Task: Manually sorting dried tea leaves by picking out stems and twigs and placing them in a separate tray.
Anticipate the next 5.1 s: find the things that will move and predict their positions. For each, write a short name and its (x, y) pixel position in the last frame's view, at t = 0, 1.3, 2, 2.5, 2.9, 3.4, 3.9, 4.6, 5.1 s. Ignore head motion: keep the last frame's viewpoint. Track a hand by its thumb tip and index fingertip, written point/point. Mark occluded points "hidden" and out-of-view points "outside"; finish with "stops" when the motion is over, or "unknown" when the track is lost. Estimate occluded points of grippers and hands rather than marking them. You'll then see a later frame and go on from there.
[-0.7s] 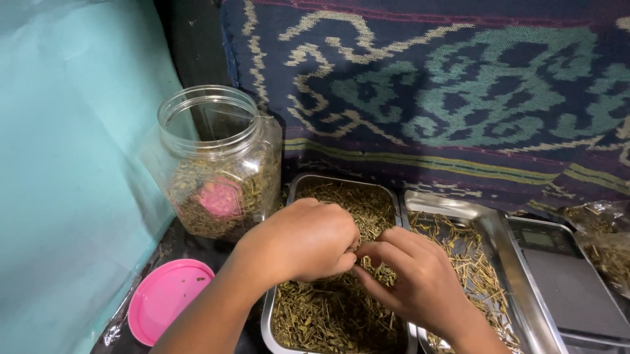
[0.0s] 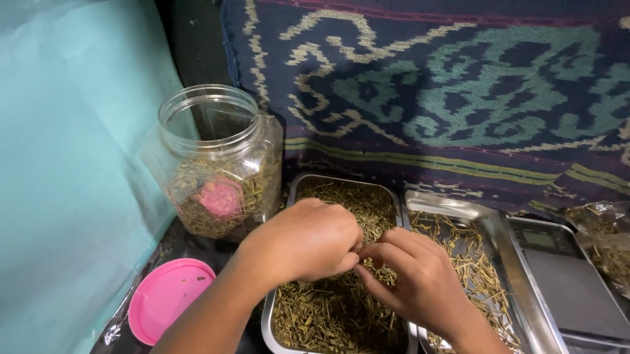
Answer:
small dried tea stem: (357, 255) (357, 256) (356, 255) (356, 255) (354, 259) (355, 258) (361, 255) (368, 246) (376, 246)
left hand: (351, 257)/(330, 264) (350, 256)/(330, 266) (349, 257)/(332, 264) (346, 256)/(329, 265) (346, 260)/(328, 268) (345, 261)/(326, 267) (352, 251)/(328, 262) (351, 248)/(357, 243) (357, 255)/(361, 240)
right hand: (356, 265)/(365, 257) (355, 266)/(365, 258) (354, 270)/(361, 260) (353, 269)/(363, 261) (354, 269)/(360, 263) (357, 268)/(362, 263) (360, 262)/(370, 255) (368, 254)/(370, 247) (373, 253)/(383, 245)

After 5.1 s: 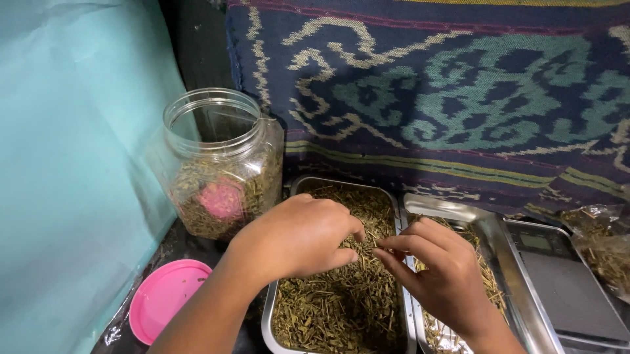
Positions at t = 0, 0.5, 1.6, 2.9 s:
small dried tea stem: (376, 247) (399, 233) (396, 244) hidden
left hand: (357, 256)/(361, 241) (357, 260)/(356, 241) (396, 251)/(378, 246) (329, 216)/(331, 190)
right hand: (372, 253)/(383, 246) (403, 240)/(403, 234) (401, 251)/(395, 247) (359, 301)/(357, 272)

